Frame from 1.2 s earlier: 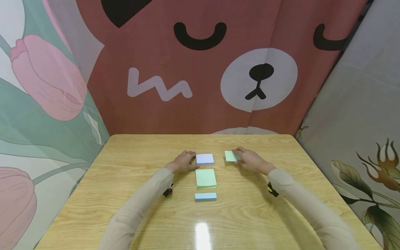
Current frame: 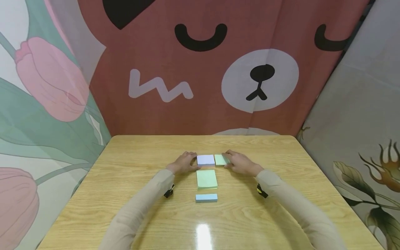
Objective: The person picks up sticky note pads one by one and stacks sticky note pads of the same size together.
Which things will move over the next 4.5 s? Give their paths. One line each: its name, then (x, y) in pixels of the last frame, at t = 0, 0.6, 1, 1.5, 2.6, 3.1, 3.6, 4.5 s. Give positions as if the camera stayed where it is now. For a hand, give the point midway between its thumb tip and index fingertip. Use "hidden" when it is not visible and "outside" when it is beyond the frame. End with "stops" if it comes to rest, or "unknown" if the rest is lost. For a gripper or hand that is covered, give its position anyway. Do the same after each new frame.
small green sticky note pad: (222, 160) (221, 159) (218, 160) (214, 159) (209, 158) stops
right hand: (225, 160) (224, 160) (220, 160) (216, 160) (211, 159) stops

